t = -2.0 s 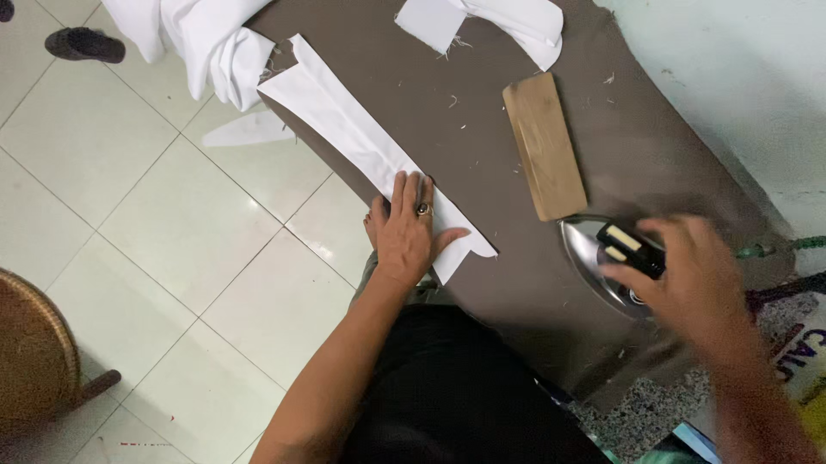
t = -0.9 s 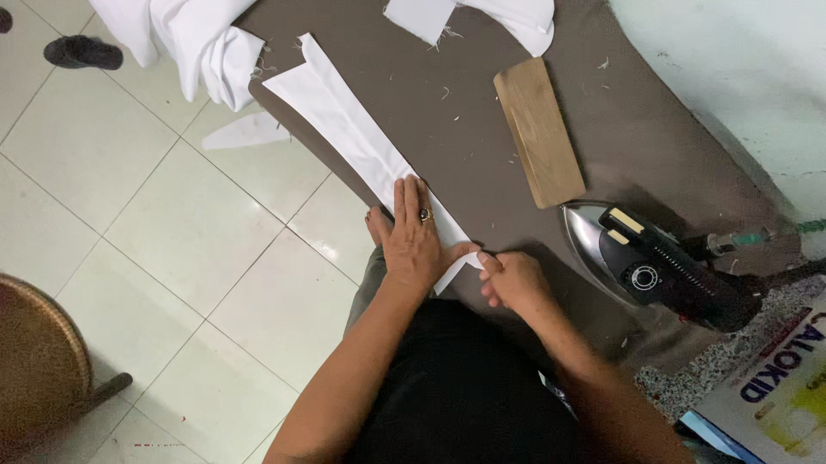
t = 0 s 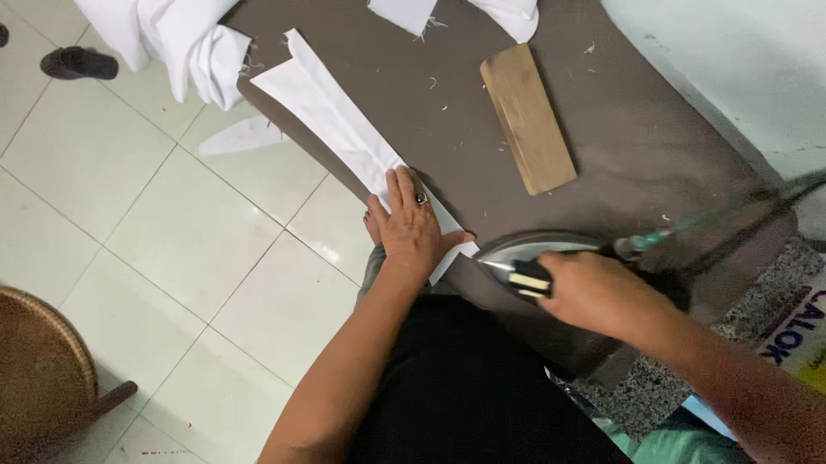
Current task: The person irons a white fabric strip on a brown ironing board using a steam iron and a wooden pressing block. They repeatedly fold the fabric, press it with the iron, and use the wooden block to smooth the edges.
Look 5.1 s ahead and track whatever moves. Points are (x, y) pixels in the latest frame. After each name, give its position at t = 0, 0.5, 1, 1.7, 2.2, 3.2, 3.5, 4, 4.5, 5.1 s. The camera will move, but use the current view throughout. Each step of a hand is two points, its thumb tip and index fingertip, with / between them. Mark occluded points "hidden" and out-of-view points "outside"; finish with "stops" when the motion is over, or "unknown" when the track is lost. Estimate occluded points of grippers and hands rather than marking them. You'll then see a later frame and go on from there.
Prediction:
steam iron: (574, 273) (541, 245) (500, 220) (506, 227) (495, 211) (717, 189) (697, 217) stops
wooden pressing block: (528, 119) (528, 119) (528, 119) (528, 119) (528, 119) (528, 119) (528, 119) (527, 105) (469, 224) (463, 222)
left hand: (464, 241)/(413, 173) (426, 199)/(412, 171) (409, 182)/(411, 170) (414, 182)/(398, 155) (400, 181)/(398, 156) (448, 229)/(386, 150) (446, 233)/(387, 151) (444, 231)/(393, 151) (418, 184)/(397, 146) (393, 156)/(393, 153)
right hand: (541, 297)/(542, 263) (498, 255)/(502, 227) (460, 208)/(467, 200) (470, 215)/(480, 204) (458, 196)/(469, 190) (724, 199)/(733, 211) (668, 252)/(713, 235) (499, 112)/(513, 74) (446, 236)/(442, 206) (439, 227)/(436, 198)

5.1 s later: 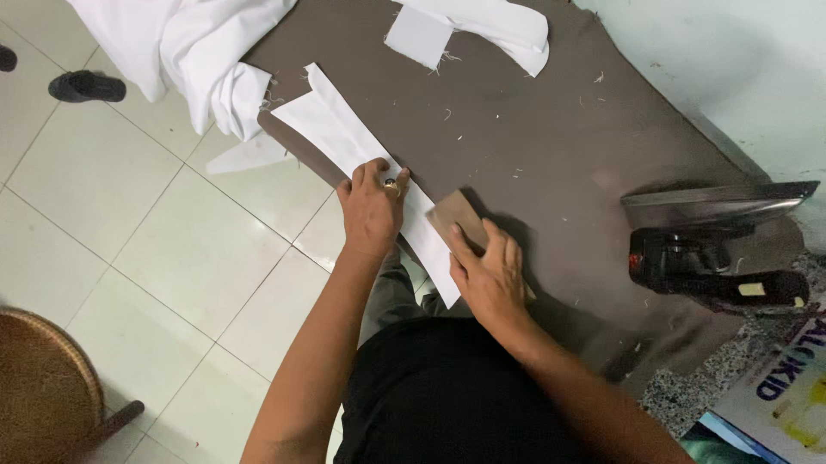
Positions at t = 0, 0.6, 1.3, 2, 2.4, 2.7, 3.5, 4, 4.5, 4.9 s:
wooden pressing block: (479, 249) (566, 251) (589, 239) stops
long white pointed collar piece: (383, 183) (380, 185) (373, 222) outside (314, 49) stops
short white rounded cuff strip: (485, 21) (485, 21) (485, 21) outside (468, 192) (476, 217) (508, 237) (516, 246) (529, 243) (533, 247)
left hand: (408, 184)/(407, 180) (394, 189)/(383, 172) (356, 197)/(368, 199) (319, 21)/(289, 6) (476, 197)/(482, 178) (472, 218)/(484, 193) (509, 245)/(511, 244) (508, 248)/(504, 247) (518, 244)/(516, 234) (528, 252)/(524, 244)
right hand: (456, 254)/(453, 227) (546, 253)/(547, 236) (423, 302)/(452, 292) (521, 17)/(528, 22) (509, 200)/(507, 197) (500, 223)/(500, 225) (503, 251)/(512, 238) (510, 253)/(518, 241) (514, 250)/(523, 236) (531, 249)/(535, 241)

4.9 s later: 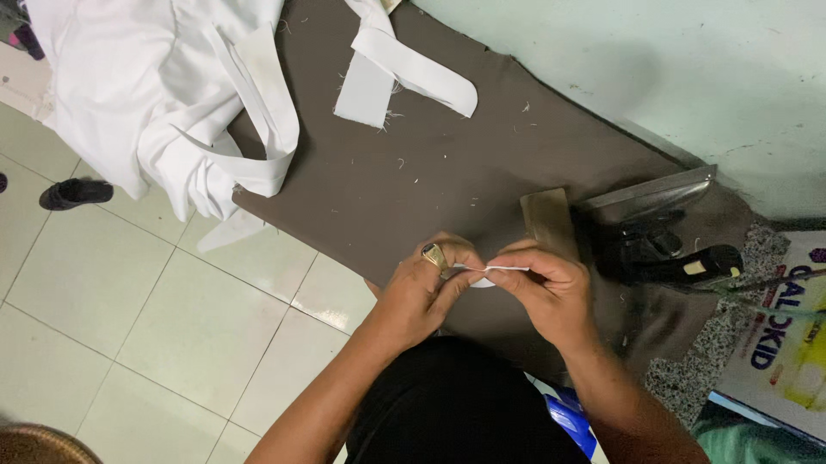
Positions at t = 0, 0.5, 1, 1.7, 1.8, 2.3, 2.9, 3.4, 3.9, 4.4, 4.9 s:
short white rounded cuff strip: (475, 273) (462, 277) (462, 281) (483, 300) (484, 301) (477, 301) (476, 302) (475, 310) (474, 310) (482, 293) (481, 287)
left hand: (482, 276)/(477, 269) (475, 284)/(479, 272) (474, 278)/(462, 280) (478, 281)/(483, 276) (478, 280)/(483, 277) (474, 282)/(481, 275) (469, 290)/(476, 284) (469, 293)/(477, 294) (467, 294)/(474, 293) (471, 292)/(478, 281) (476, 273)/(478, 268)
right hand: (488, 272)/(490, 264) (492, 283)/(495, 271) (488, 276)/(488, 270) (491, 288)/(498, 274) (490, 287)/(497, 274) (488, 286)/(496, 274) (479, 296)/(490, 285) (480, 300)/(489, 289) (479, 298)/(487, 285) (487, 288)/(490, 278) (489, 271)/(493, 264)

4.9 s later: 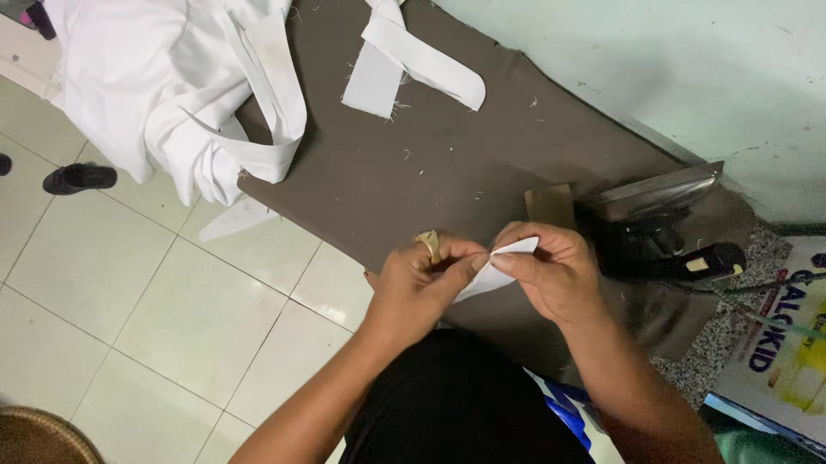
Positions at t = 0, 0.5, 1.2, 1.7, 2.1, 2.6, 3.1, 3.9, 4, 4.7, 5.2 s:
steam iron: (659, 229) (659, 229) (659, 229) (659, 229) (659, 229) (659, 229) (659, 229) (659, 229) (659, 234) (515, 311) (468, 252)
wooden pressing block: (558, 246) (558, 246) (558, 246) (558, 246) (558, 246) (558, 246) (528, 191) (516, 169) stops
short white rounded cuff strip: (485, 273) (480, 270) (423, 280) (401, 246) (400, 244) (398, 245) (399, 246) (400, 244) (399, 243) (399, 239) (405, 245)
left hand: (481, 259)/(483, 255) (475, 260)/(478, 256) (397, 270)/(389, 261) (425, 267)/(426, 258) (444, 269)/(451, 259) (445, 268)/(451, 256) (445, 270)/(449, 256) (442, 265)/(428, 259) (442, 265)/(426, 245) (420, 254)/(424, 251) (385, 220)/(380, 210)
right hand: (493, 259)/(497, 253) (497, 272)/(495, 248) (480, 281)/(478, 278) (456, 270)/(459, 273) (467, 298)/(455, 280) (482, 284)/(481, 253) (515, 233)/(515, 190) (644, 308)/(688, 306) (649, 270)/(683, 252) (483, 302)/(510, 284) (444, 253)/(466, 232)

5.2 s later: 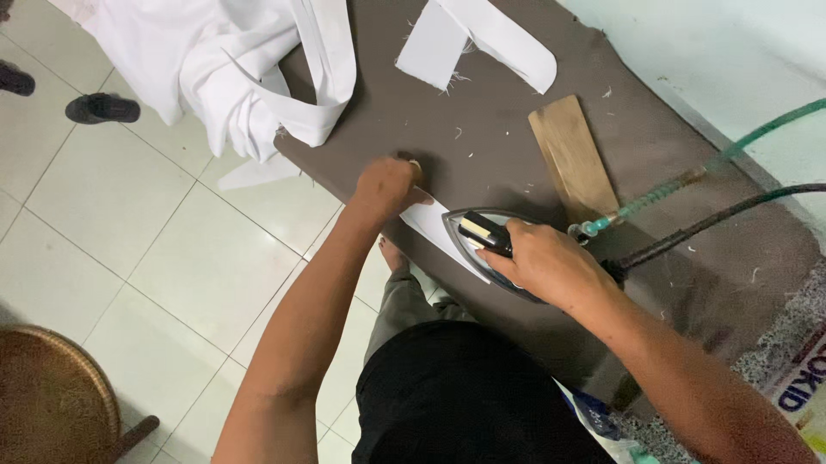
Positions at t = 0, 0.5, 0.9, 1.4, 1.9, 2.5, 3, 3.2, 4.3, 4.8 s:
steam iron: (532, 260) (494, 231) (475, 219) (482, 224) (470, 214) (449, 201) (446, 198) (453, 201) (512, 243) (528, 259)
left hand: (422, 200)/(417, 189) (388, 192)/(382, 193) (391, 192)/(374, 200) (483, 300)/(485, 287) (493, 287)/(483, 274) (495, 264)/(486, 263) (490, 268)/(487, 260) (491, 267)/(488, 265) (495, 304)/(490, 287) (419, 205)/(426, 180)
right hand: (488, 248)/(512, 228) (450, 226)/(482, 212) (431, 209)/(462, 201) (437, 205)/(466, 194) (419, 199)/(447, 189) (392, 184)/(436, 184) (391, 182)/(427, 173) (398, 184)/(437, 180) (465, 228)/(492, 212) (482, 239)/(514, 231)

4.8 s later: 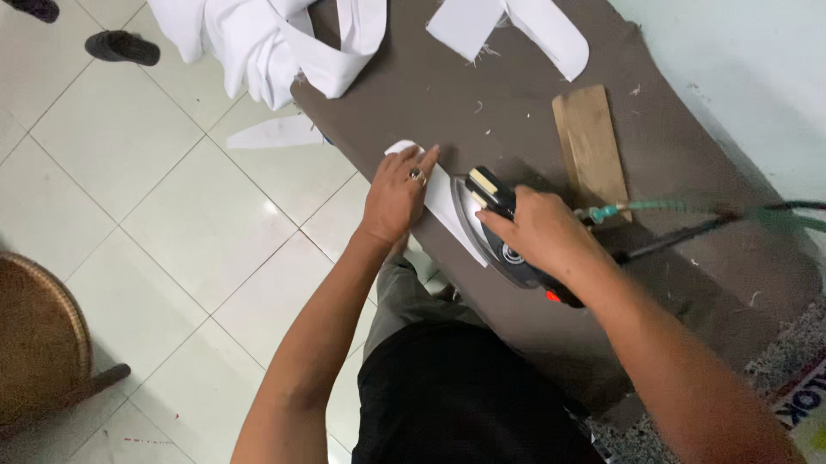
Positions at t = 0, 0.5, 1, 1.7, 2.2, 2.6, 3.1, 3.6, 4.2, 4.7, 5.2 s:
steam iron: (527, 238) (513, 212) (546, 266) (553, 280) (582, 329) (664, 267) (678, 244) stops
wooden pressing block: (591, 157) (591, 157) (578, 169) (443, 156) (471, 198) (481, 223) (489, 242) (489, 221) (456, 181) (527, 89) (527, 89)
short white rounded cuff strip: (440, 201) (438, 189) (438, 189) (438, 189) (438, 189) (438, 189) (438, 189) (438, 189) (417, 171) (447, 180) (436, 165)
left hand: (425, 174)/(436, 149) (481, 98)/(495, 73) (583, 198)/(602, 189) (437, 189)/(472, 175) (475, 218)/(495, 219) (497, 245)/(512, 247) (510, 265)/(526, 260) (385, 155)/(377, 139) (402, 167)/(388, 147) (429, 163)/(424, 147) (388, 150)/(376, 141)
right hand: (484, 213)/(517, 212) (468, 200)/(495, 199) (494, 255)/(526, 256) (505, 276)/(533, 277) (543, 331)/(573, 329) (659, 282)/(669, 286) (620, 315)/(634, 321) (454, 221)/(463, 186) (419, 182)/(423, 144) (435, 165)/(437, 145) (481, 210)/(490, 221)

